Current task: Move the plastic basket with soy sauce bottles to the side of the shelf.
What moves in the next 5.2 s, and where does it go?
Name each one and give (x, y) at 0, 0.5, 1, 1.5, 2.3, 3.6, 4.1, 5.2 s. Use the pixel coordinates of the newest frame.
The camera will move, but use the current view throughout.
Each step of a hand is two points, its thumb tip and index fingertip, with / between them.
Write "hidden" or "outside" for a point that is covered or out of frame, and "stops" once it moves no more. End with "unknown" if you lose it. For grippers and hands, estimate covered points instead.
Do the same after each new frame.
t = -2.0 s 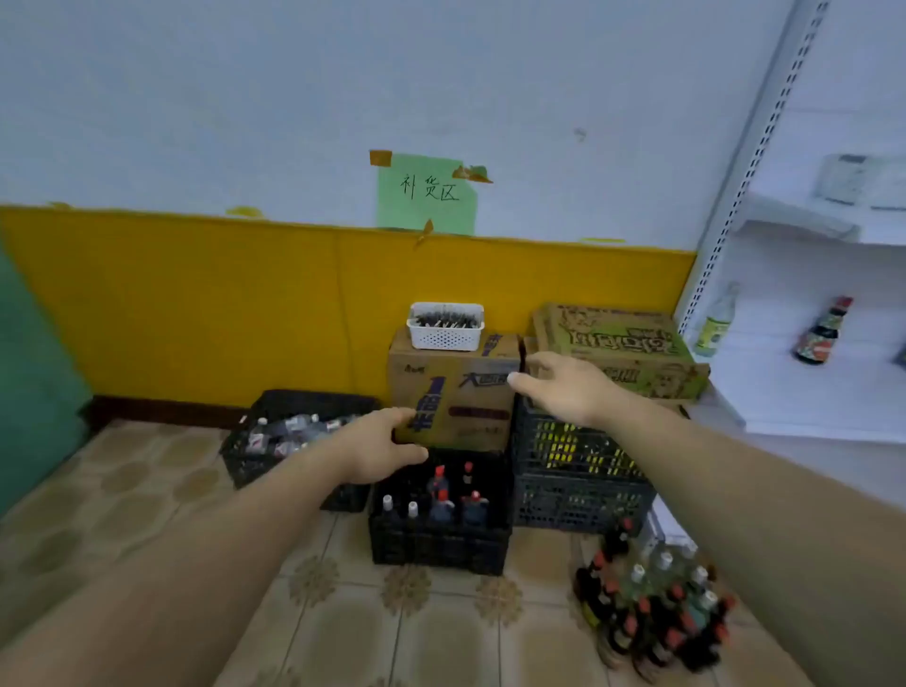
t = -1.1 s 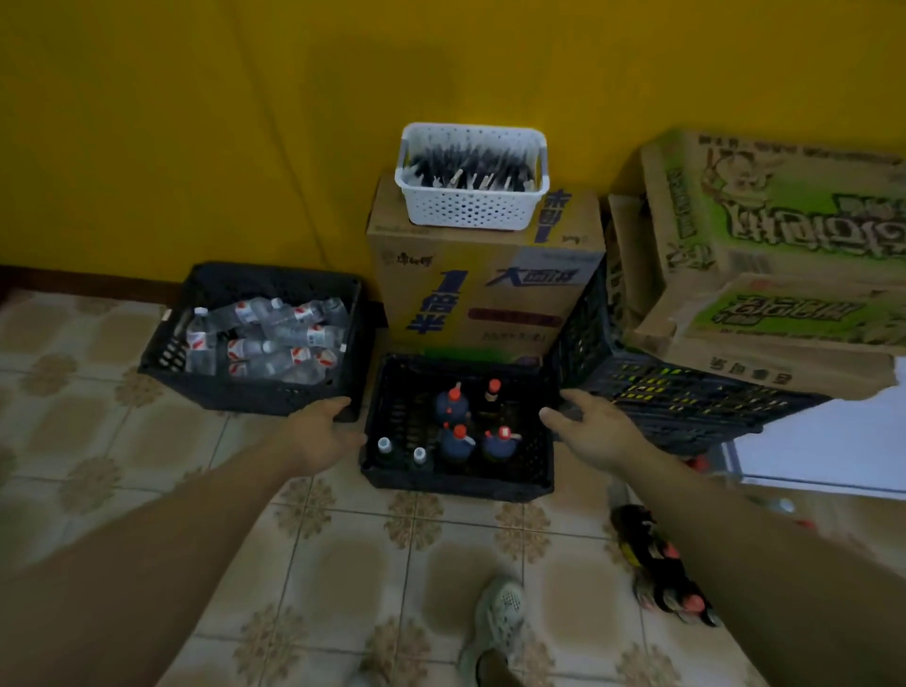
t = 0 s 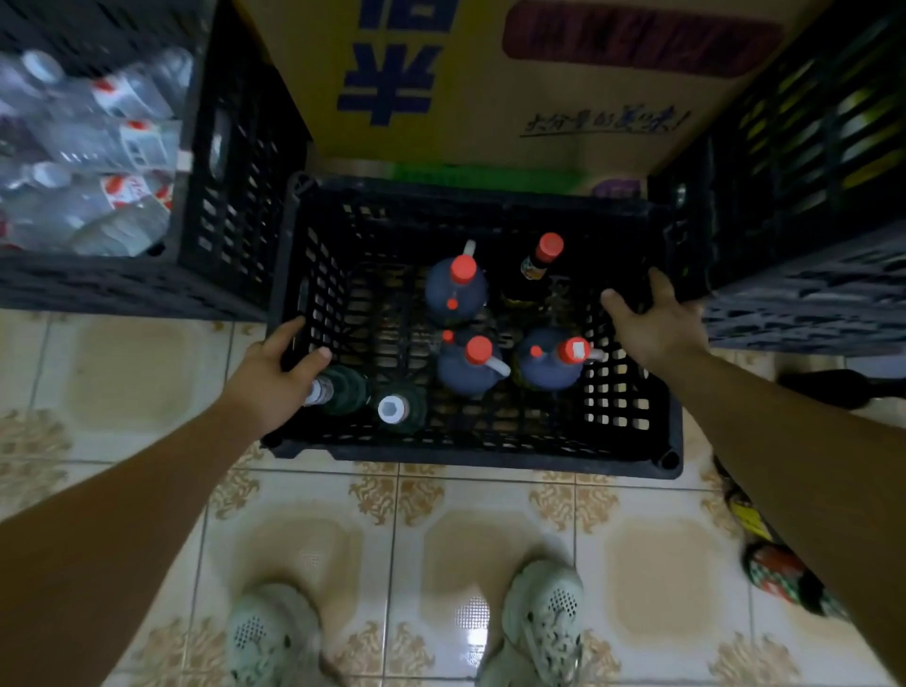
black plastic basket: (477, 329) (459, 378) (464, 389) (489, 527) hidden hidden hidden outside
left hand: (325, 345)/(300, 313) (312, 409)/(278, 354) (303, 407)/(276, 361) outside/(87, 506) unknown
right hand: (607, 291)/(659, 267) (603, 353)/(645, 302) (610, 361)/(653, 311) (896, 625)/outside unknown

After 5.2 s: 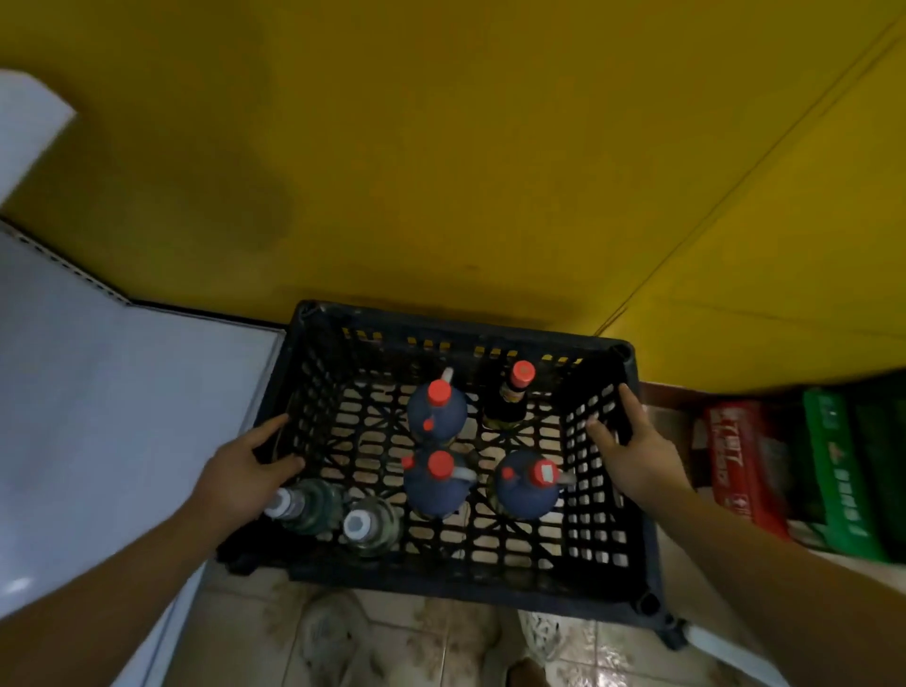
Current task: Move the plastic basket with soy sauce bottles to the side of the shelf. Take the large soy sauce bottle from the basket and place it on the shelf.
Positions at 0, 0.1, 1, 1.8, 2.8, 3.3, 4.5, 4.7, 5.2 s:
black plastic basket: (450, 460) (450, 455) (438, 421) (441, 434) stops
large dark soy sauce jug: (437, 411) (437, 411) (437, 411) (437, 411) (426, 375) (215, 110) hidden hidden hidden
left hand: (305, 459)/(290, 411) (316, 449)/(301, 408) (345, 420)/(332, 389) (380, 418)/(363, 381) (427, 400)/(410, 354) (288, 194)/(245, 122) unknown
right hand: (590, 418)/(624, 383) (576, 413)/(606, 383) (531, 402)/(557, 378) (472, 394)/(490, 353) (422, 358)/(431, 353) (198, 47)/outside unknown

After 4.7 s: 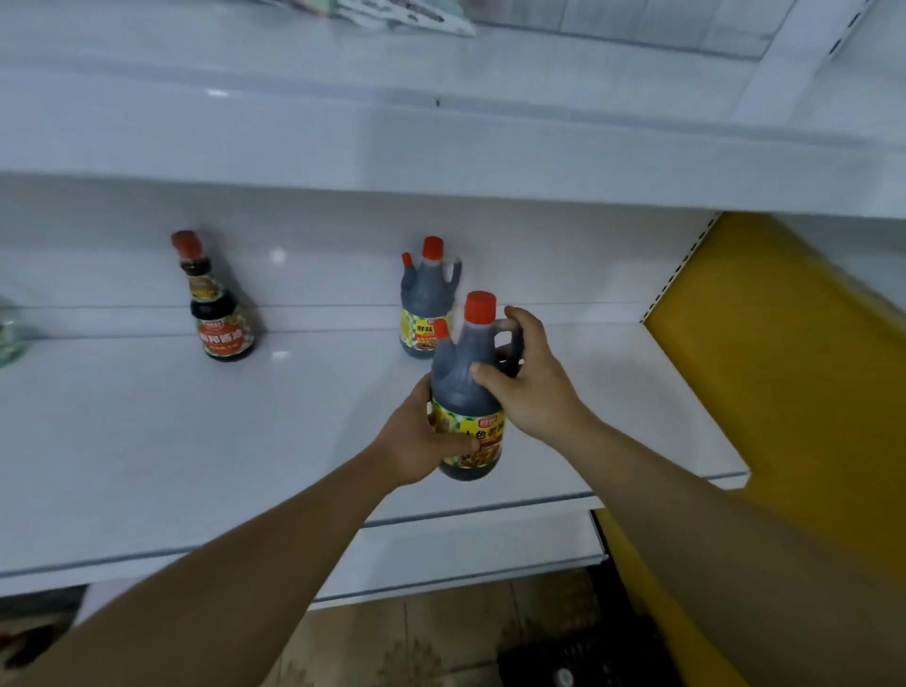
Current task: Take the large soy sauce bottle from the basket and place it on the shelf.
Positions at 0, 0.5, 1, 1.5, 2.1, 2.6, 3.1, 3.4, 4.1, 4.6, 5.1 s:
large dark soy sauce jug: (469, 394) (490, 357) (483, 337) (483, 309) stops
left hand: (472, 444)/(457, 375) (496, 393)/(478, 344) (480, 368)/(422, 321) (469, 341)/(405, 302) (444, 329)/(401, 295) (451, 354)/(415, 321) (731, 579)/(725, 512) outside outside outside outside
right hand: (475, 362)/(505, 303) (498, 345)/(514, 308) (484, 331)/(506, 296) (486, 299)/(509, 275) (472, 313)/(501, 280) (499, 333)/(531, 305) (773, 508)/(804, 476) outside outside outside outside

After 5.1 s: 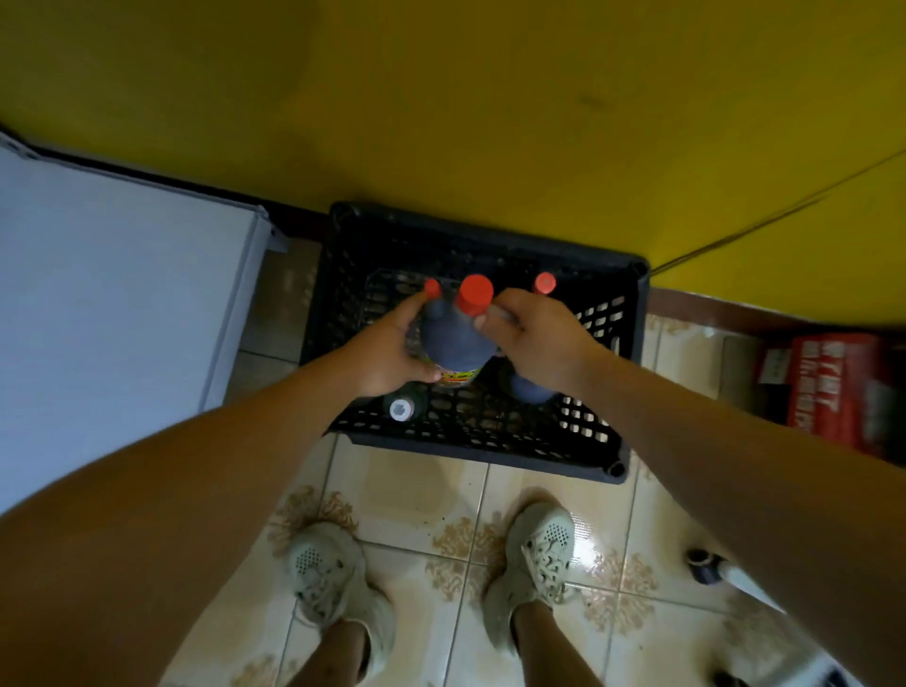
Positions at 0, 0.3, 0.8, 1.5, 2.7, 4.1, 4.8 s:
large light soy sauce jug: (457, 334) (442, 63) hidden hidden hidden hidden hidden
left hand: (439, 372)/(432, 292) (483, 307)/outside unknown
right hand: (477, 318)/(497, 333) outside unknown

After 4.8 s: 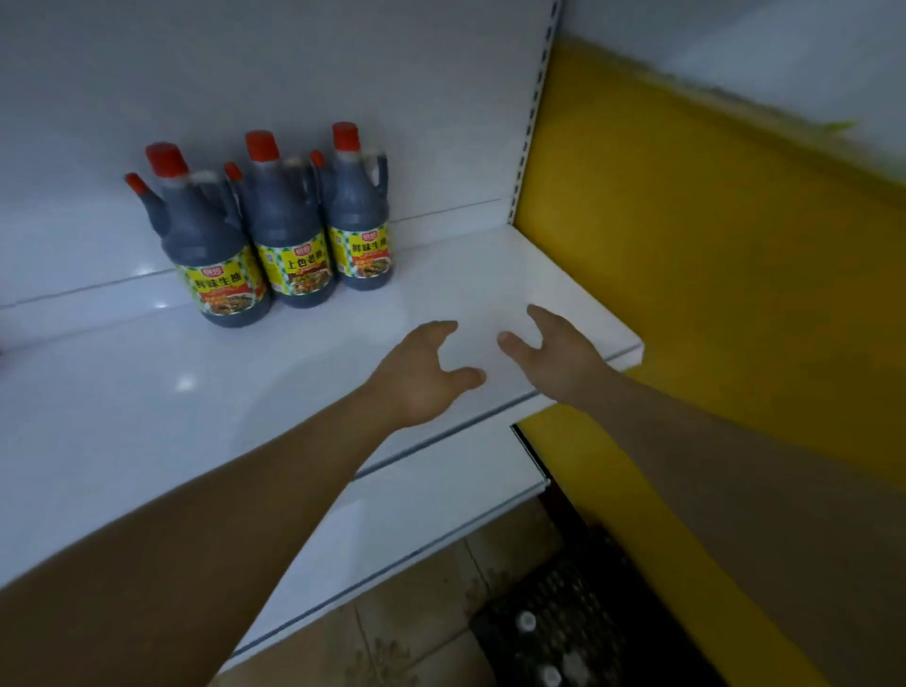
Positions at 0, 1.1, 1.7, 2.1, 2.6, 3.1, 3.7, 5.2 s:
large dark soy sauce jug with cap sticker: outside outside outside outside outside hidden outside (437, 232)
left hand: (485, 364)/(455, 312) outside outside outside outside unknown
right hand: (497, 329)/(530, 302) outside outside outside outside unknown

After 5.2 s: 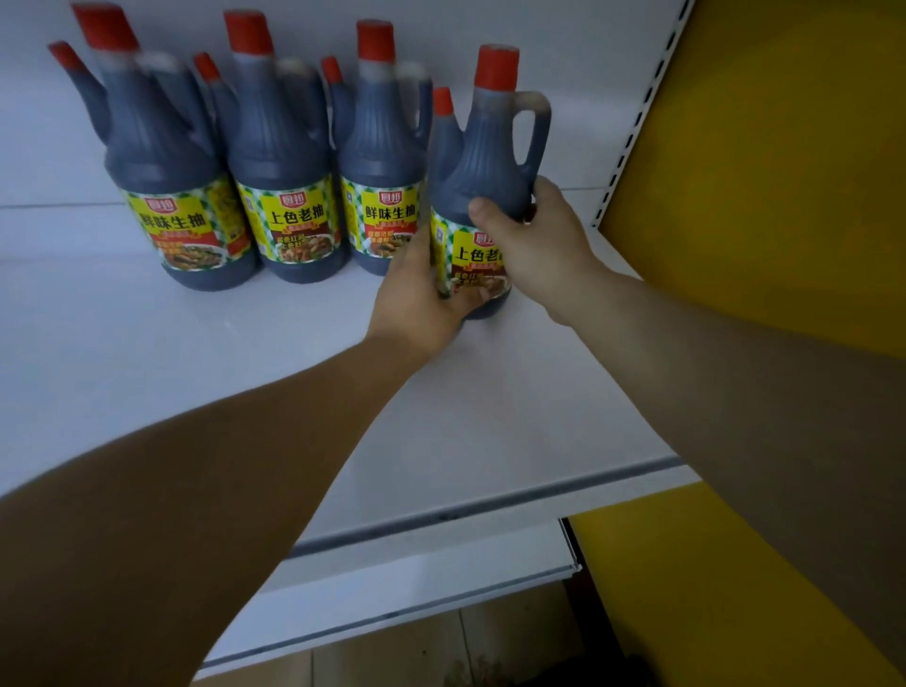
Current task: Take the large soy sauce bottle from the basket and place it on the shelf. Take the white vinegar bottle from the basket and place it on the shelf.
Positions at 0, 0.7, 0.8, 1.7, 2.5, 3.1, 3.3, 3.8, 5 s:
large dark soy sauce jug with cap sticker: (478, 198) (476, 167) (475, 165) (475, 151) stops
left hand: (488, 290)/(447, 228) (464, 244)/(369, 192) (459, 243)/(366, 193) (511, 354)/(467, 271) outside outside outside outside unknown
right hand: (471, 197)/(503, 179) (471, 167)/(496, 154) (469, 164)/(496, 151) (558, 312)/(611, 278) outside outside outside outside unknown

